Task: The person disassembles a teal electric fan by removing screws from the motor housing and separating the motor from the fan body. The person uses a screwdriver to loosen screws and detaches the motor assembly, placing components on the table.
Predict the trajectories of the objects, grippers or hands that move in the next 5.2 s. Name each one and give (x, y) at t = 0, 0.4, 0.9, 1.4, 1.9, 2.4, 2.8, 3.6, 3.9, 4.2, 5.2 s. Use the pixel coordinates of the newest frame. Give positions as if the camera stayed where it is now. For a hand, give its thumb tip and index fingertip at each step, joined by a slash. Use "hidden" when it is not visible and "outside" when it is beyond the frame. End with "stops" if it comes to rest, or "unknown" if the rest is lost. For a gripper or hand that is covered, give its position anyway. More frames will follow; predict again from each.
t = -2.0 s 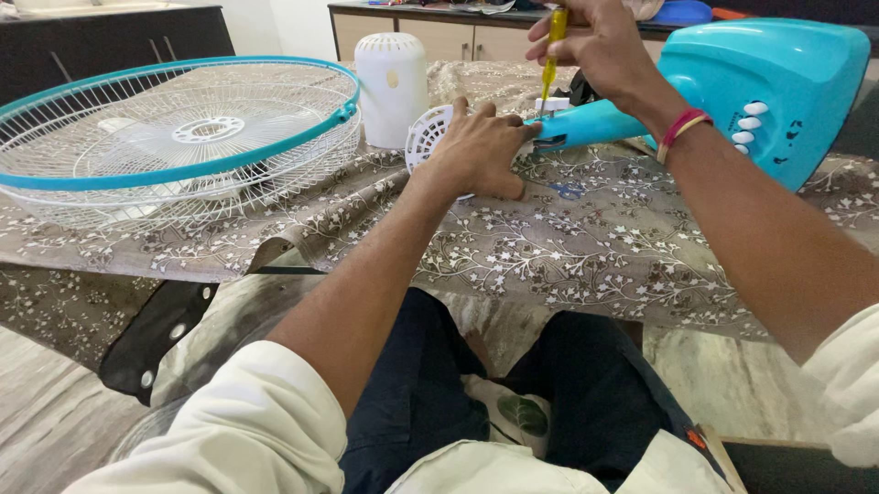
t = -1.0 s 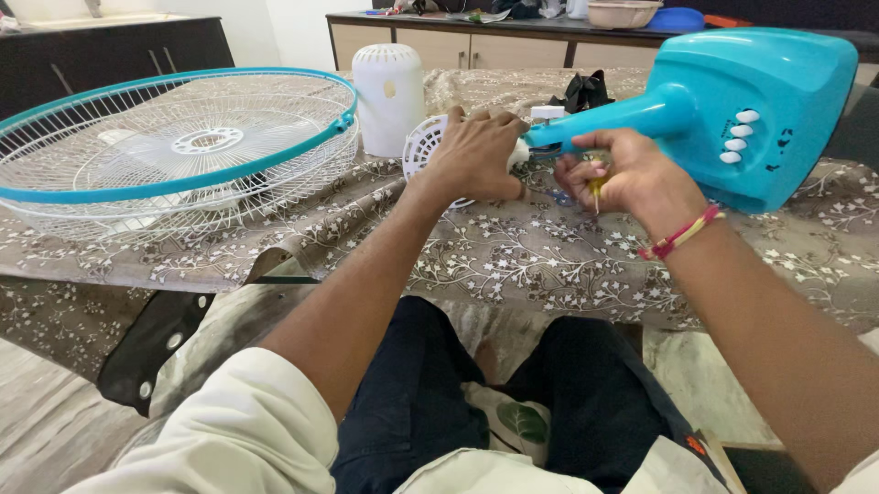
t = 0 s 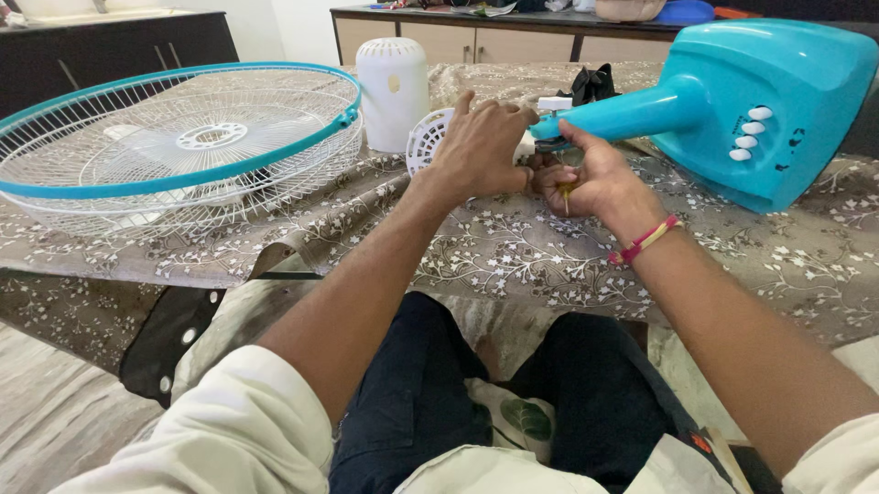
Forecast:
yellow screwdriver: (566, 191) (578, 184) (633, 174) (577, 48) (550, 51) (542, 48) stops
left hand: (513, 174)/(526, 118) (549, 145)/(570, 155) (515, 140)/(537, 146) (529, 148)/(538, 145) (536, 149)/(540, 144) (534, 151)/(540, 145) stops
right hand: (564, 122)/(551, 154) (557, 126)/(565, 155) (589, 134)/(577, 143) (588, 8)/(587, 9) (543, 20)/(553, 20) (528, 45)/(535, 9) (533, 46)/(535, 16) (532, 47)/(533, 10) (538, 40)/(534, 14) (540, 30)/(537, 2) (529, 45)/(527, 31)

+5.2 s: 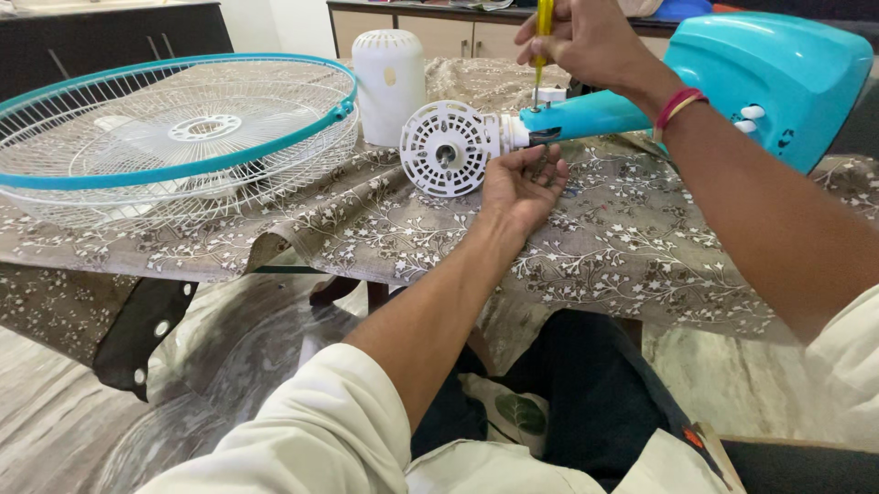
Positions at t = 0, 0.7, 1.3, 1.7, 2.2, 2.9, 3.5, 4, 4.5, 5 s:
yellow screwdriver: (541, 47) (580, 46) hidden hidden hidden (549, 71) hidden hidden hidden (563, 47)
right hand: (528, 43)/(527, 28) outside (533, 113)/(530, 101) (545, 109)/(534, 103) (542, 112)/(531, 93) (542, 117)/(520, 105) (541, 104)/(537, 94) (534, 120)/(523, 93) (534, 118)/(526, 111) (555, 5)/(543, 18)

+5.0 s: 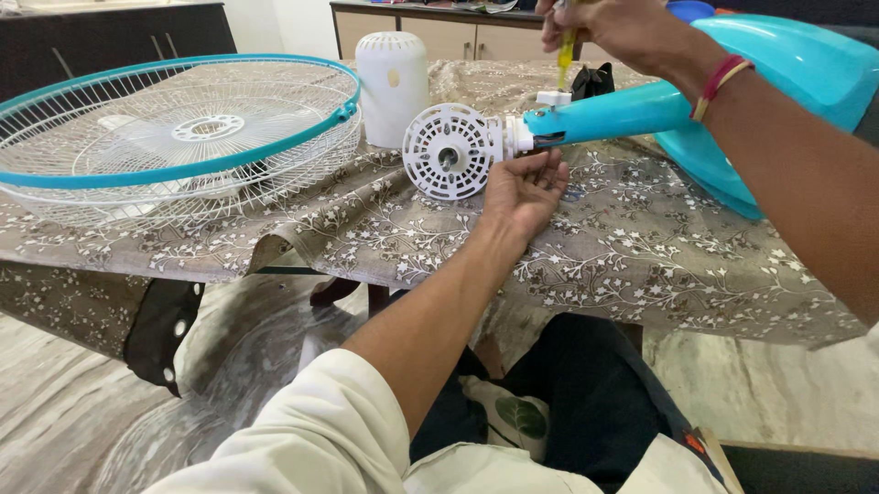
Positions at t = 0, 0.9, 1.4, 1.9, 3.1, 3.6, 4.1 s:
yellow screwdriver: (566, 49) (551, 50) (546, 53) (544, 51) (557, 75) (558, 91) (560, 87)
teal fan body with base and neck: (753, 104) (753, 104) (753, 104) (753, 104) (734, 105) stops
left hand: (545, 160)/(537, 148) (544, 162)/(537, 149) (542, 161)/(535, 152) (544, 162)/(535, 149) (549, 156)/(540, 144) (534, 143)/(538, 138) (542, 151)/(543, 141)
right hand: (559, 8)/(547, 20) (545, 14)/(536, 20) (526, 43)/(522, 20) (542, 38)/(538, 23) (542, 108)/(532, 90) (558, 135)/(537, 104) (553, 129)/(535, 100)

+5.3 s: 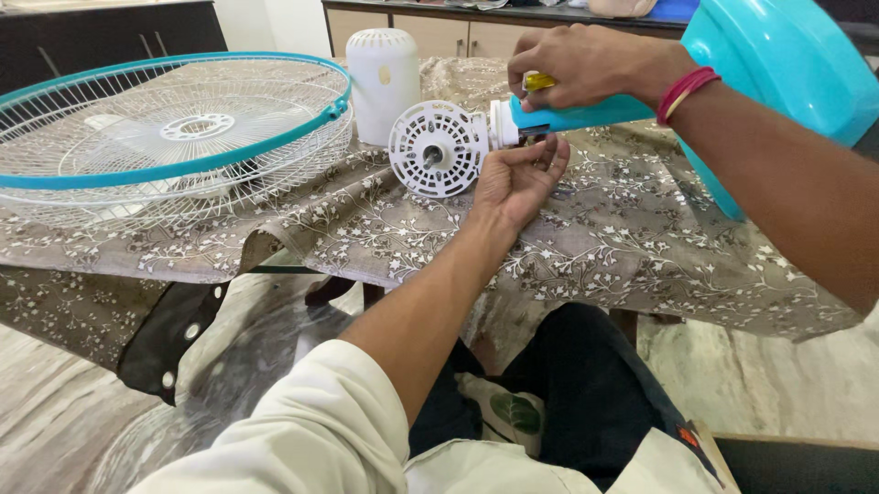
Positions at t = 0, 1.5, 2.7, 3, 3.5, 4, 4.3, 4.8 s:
yellow screwdriver: (537, 82) (528, 82) (542, 70) (544, 75) (568, 19) (596, 124) (600, 136) (632, 157)
teal fan body with base and neck: (749, 89) (721, 95) stops
small metal bolt: hidden hidden hidden hidden hidden hidden (559, 148) (660, 189)
left hand: (540, 146)/(536, 124) (534, 137)/(540, 127) (542, 139)/(544, 123) (541, 137)/(546, 125) (552, 153)/(555, 139) (547, 134)/(551, 127) (548, 138)/(548, 141) (654, 172)/(646, 179)
right hand: (528, 111)/(526, 89) (512, 103)/(525, 87) (535, 121)/(526, 100) (530, 112)/(528, 90) (547, 42)/(555, 31) (560, 137)/(566, 135) (562, 139)/(570, 141) (626, 195)/(607, 175)

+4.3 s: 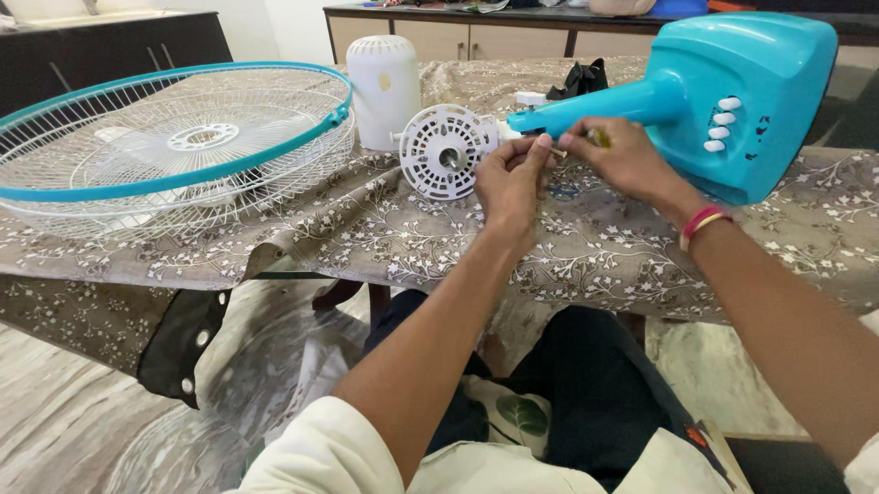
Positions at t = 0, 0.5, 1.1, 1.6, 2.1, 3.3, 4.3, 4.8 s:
yellow screwdriver: (599, 139) (631, 159) (667, 182) (620, 175) (620, 147) (441, 130) (465, 133) (468, 136)
small metal bolt: (558, 152) (660, 190) (644, 202) (559, 163) hidden (409, 150) (415, 145) (412, 143)
left hand: (546, 142)/(547, 145) (654, 174)/(646, 181) (626, 186)/(627, 191) (544, 168)/(540, 154) (414, 130)/(410, 123) (411, 149)/(412, 147) (410, 150)/(412, 146) (405, 148)/(406, 143)
right hand: (561, 143)/(569, 145) (627, 197)/(608, 177) (649, 195)/(634, 172) (595, 189)/(588, 175) (585, 165)/(590, 156) (404, 149)/(432, 137) (431, 153)/(450, 149) (431, 155)/(436, 136)

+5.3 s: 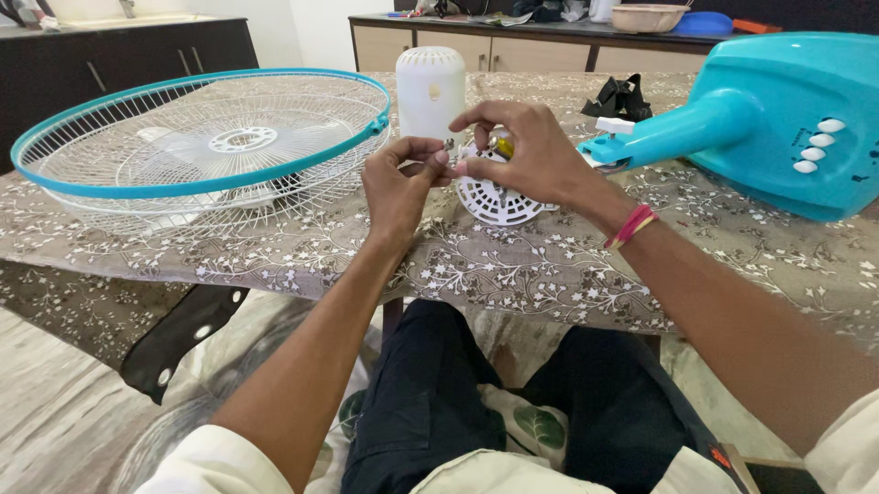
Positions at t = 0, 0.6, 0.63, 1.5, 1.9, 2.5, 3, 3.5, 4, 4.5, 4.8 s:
yellow screwdriver: (504, 147) (504, 149) (504, 149) (504, 148) (515, 160) (543, 183) (581, 132) (656, 105) (618, 169) (641, 117) (609, 121)
fan motor with white round faceplate: (500, 177) (500, 177) (500, 177) (500, 177) (500, 177) (500, 177) (524, 146) (535, 140) (522, 119) (537, 131) (538, 132)
left hand: (443, 153)/(441, 147) (439, 153)/(429, 144) (439, 154)/(429, 144) (433, 154)/(421, 147) (392, 188)/(390, 173) (423, 185)/(429, 167) (524, 206)/(478, 113) (526, 179)/(487, 95) (523, 154)/(472, 99) (540, 171)/(495, 105) (525, 161)/(475, 95)
right hand: (466, 171)/(464, 137) (468, 167)/(484, 179) (466, 167)/(482, 176) (464, 158)/(493, 183) (474, 177)/(491, 186) (505, 205)/(490, 187) (535, 132)/(531, 119) (613, 88)/(627, 101) (620, 126)/(607, 135) (660, 82)/(674, 76) (616, 95)/(635, 93)

